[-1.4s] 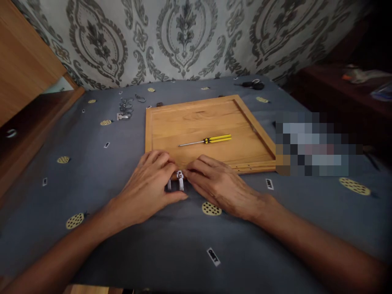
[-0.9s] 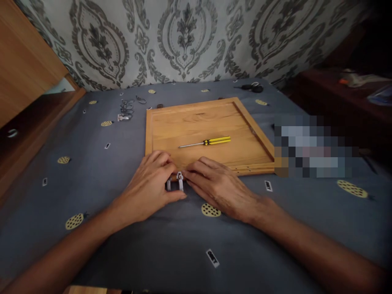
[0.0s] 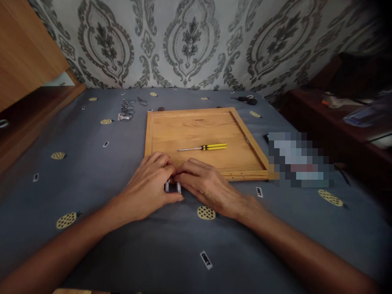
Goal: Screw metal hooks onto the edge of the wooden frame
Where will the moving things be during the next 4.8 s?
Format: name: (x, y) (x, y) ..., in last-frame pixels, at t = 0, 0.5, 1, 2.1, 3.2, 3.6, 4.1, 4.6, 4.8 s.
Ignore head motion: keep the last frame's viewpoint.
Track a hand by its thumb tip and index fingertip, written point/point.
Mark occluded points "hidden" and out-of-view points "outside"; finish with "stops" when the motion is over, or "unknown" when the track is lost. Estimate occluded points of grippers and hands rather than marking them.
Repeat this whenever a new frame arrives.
right hand: (177, 181)/(174, 183) (178, 181)/(178, 184) (179, 181)/(176, 184) (190, 177)/(186, 182) (177, 174)/(173, 163) (176, 175)/(173, 172) (183, 176)/(178, 178) (182, 183)/(174, 179) (184, 183)/(172, 180)

